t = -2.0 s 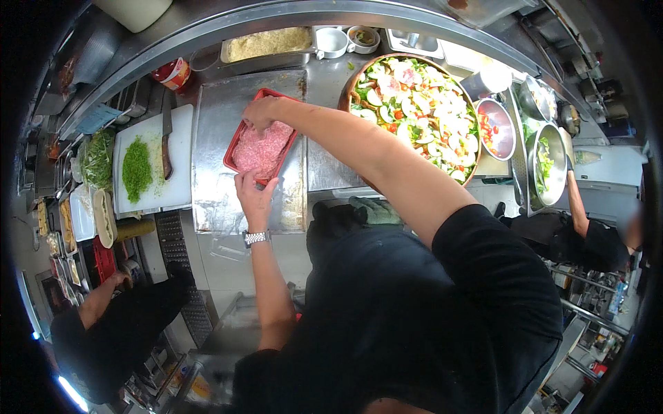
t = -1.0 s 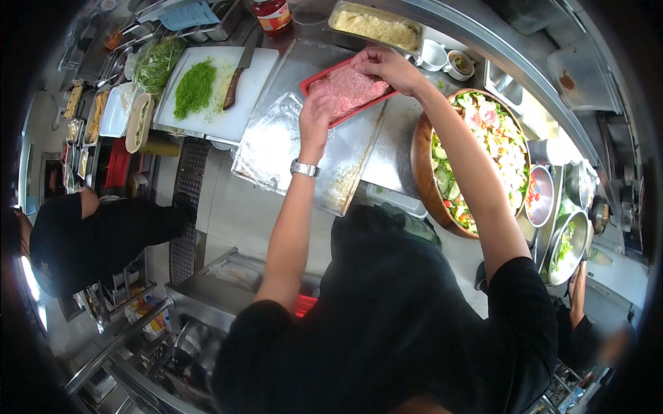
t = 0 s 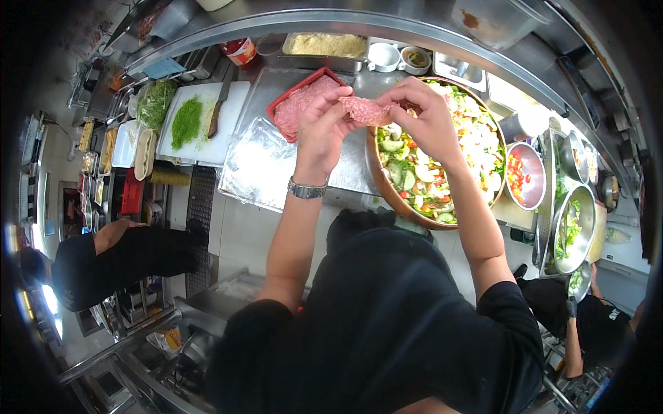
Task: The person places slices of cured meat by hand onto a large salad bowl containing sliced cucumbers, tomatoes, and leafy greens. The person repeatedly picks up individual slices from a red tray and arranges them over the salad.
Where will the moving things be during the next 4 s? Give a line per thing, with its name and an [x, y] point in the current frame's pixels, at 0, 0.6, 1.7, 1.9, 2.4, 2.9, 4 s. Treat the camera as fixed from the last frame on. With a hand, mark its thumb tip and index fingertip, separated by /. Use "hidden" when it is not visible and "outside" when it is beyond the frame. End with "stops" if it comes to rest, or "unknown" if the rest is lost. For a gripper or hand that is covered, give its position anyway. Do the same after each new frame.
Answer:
pink salami slice: [365, 110] [419, 113] [432, 126] [429, 119] [425, 130] [422, 125] [437, 139]
left hand: [342, 103]/[350, 92] [416, 114]/[407, 95] [429, 116]/[423, 86] [428, 125]/[420, 104] [413, 123]/[415, 115] [407, 121]/[411, 105] [431, 124]/[427, 111]
right hand: [391, 111]/[381, 104] [434, 132]/[435, 123] [438, 115]/[432, 101] [439, 113]/[434, 107] [438, 125]/[435, 119] [437, 135]/[438, 127] [445, 136]/[447, 129]

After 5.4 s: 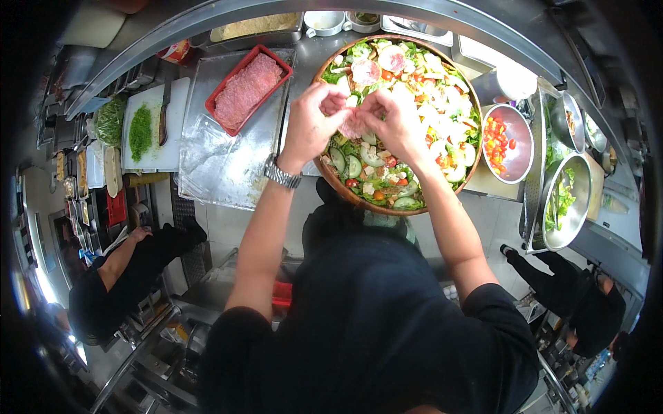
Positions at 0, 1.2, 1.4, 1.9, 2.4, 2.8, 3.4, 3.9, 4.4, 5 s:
pink salami slice: [352, 124] [353, 109] [355, 111] [357, 109] [353, 108] [348, 107] stops
left hand: [349, 111]/[346, 96] [354, 114]/[352, 105] [355, 114]/[352, 104] [352, 109]/[350, 106] [345, 108]/[343, 103] [342, 108]/[341, 101] [323, 109]/[324, 97] [334, 117]/[338, 111] [310, 122]/[310, 109] [240, 177]/[233, 172]
right hand: [359, 114]/[364, 110] [361, 104]/[366, 103] [360, 104]/[366, 102] [426, 88]/[431, 86] [457, 105]/[461, 101] [428, 109]/[433, 110] [369, 110]/[366, 95] [359, 114]/[358, 106] [362, 101]/[355, 90] [242, 98]/[237, 88]

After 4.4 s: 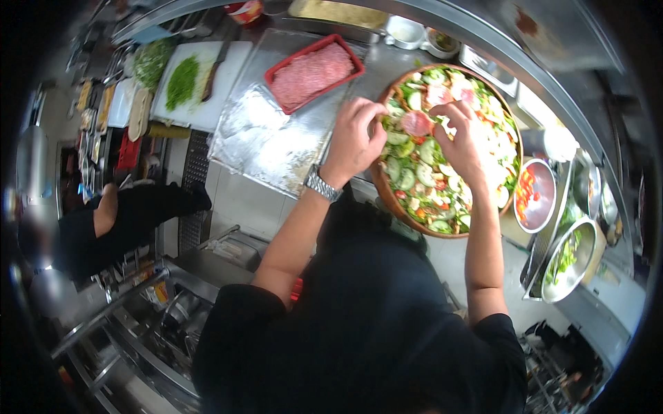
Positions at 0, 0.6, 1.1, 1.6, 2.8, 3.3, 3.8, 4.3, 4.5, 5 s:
pink salami slice: hidden hidden [294, 81] [310, 64] [416, 125] [446, 117] [447, 153] [422, 177] [417, 178] [415, 181]
left hand: [376, 126]/[381, 114] [284, 157]/[279, 149] [288, 89]/[278, 77] [301, 71]/[304, 64] [406, 115]/[418, 105] [425, 132]/[429, 124] [441, 150]/[443, 137] [418, 181]/[418, 175] [409, 182]/[406, 159] [412, 190]/[412, 167]
right hand: [430, 122]/[426, 110] [300, 80]/[297, 69] [303, 72]/[303, 67] [313, 57]/[311, 45] [434, 122]/[432, 119] [453, 139]/[459, 135] [450, 170]/[454, 159] [429, 186]/[434, 184] stops

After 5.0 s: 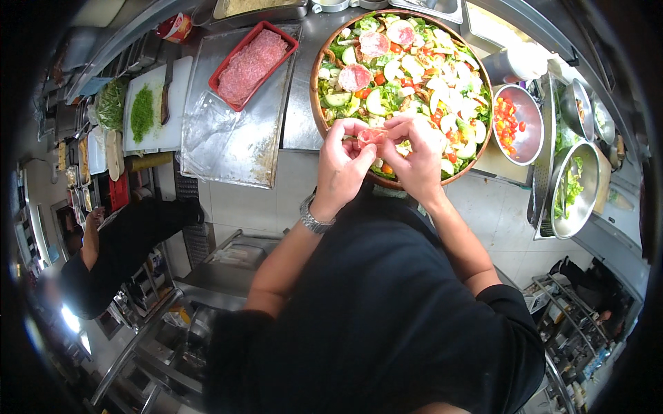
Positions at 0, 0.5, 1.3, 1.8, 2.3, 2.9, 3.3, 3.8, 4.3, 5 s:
pink salami slice: [371, 137] [372, 139] [382, 133] [372, 144] [380, 135] [375, 137] [366, 117] [369, 119] stops
left hand: [371, 148]/[365, 123] [368, 142]/[357, 113] [372, 123]/[377, 114] [366, 131]/[374, 123] [372, 132]/[375, 124] [368, 129]/[368, 119] [349, 114]/[346, 105] [367, 126]/[360, 121] [364, 122]/[363, 114] [366, 120]/[363, 114]
right hand: [386, 138]/[391, 137] [389, 139]/[391, 128] [391, 138]/[391, 129] [378, 138]/[383, 130] [380, 140]/[383, 129] [381, 131]/[386, 124] [369, 112]/[375, 107] [375, 116]/[380, 110] [373, 116]/[377, 115] [379, 113]/[383, 111]

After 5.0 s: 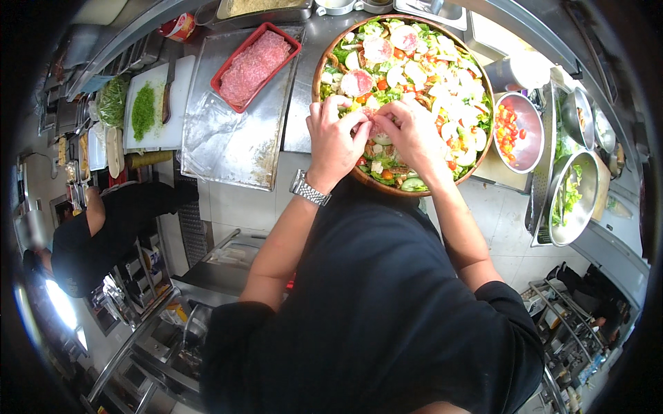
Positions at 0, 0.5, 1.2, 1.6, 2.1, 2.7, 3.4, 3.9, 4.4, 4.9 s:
pink salami slice: hidden hidden hidden hidden hidden [253, 81] [333, 73] [479, 132] [426, 116] [347, 88]
pink salami slice: hidden hidden hidden hidden hidden hidden hidden hidden [384, 123] [229, 95]
left hand: [367, 125]/[364, 119] [303, 105]/[293, 98] [220, 157]/[213, 155] [236, 164]/[232, 161] [228, 148]/[226, 144] [242, 87]/[249, 77] [332, 86]/[333, 73] [462, 120]/[461, 119] [358, 137]/[362, 128] [217, 101]/[221, 94]
right hand: [380, 119]/[384, 117] [423, 87]/[424, 80] [309, 52]/[306, 44] [258, 69]/[250, 65] [251, 71]/[247, 67] [255, 103]/[255, 80] [344, 111]/[360, 112] [470, 171]/[472, 162] [455, 118]/[453, 96] [345, 81]/[341, 59]

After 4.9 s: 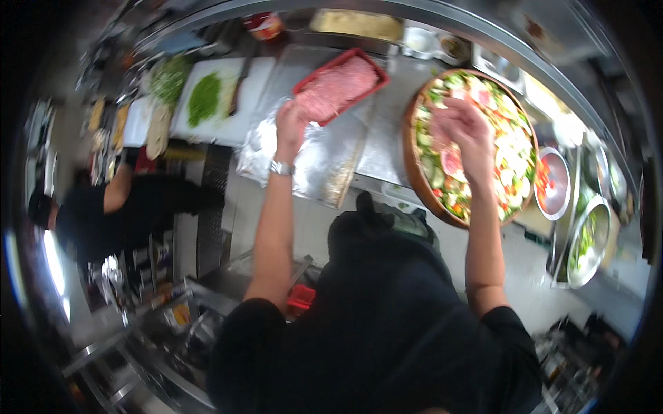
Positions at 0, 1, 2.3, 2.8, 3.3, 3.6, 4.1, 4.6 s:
pink salami slice: [443, 126] [447, 156] [458, 165] [465, 164] [468, 173] [468, 184] [479, 191] [482, 194]
left hand: [301, 107]/[306, 102] [435, 147]/[443, 135] [458, 165]/[462, 153] [472, 177]/[468, 156] [469, 181]/[470, 163] [471, 190]/[472, 177] [475, 189]/[476, 173] [480, 181]/[486, 175]
right hand: [444, 120]/[442, 101] [457, 172]/[462, 165] [463, 189]/[467, 180] [479, 181]/[480, 172] [486, 177]/[488, 173] [480, 187]/[485, 182] [486, 198]/[490, 188] [488, 204]/[492, 197]

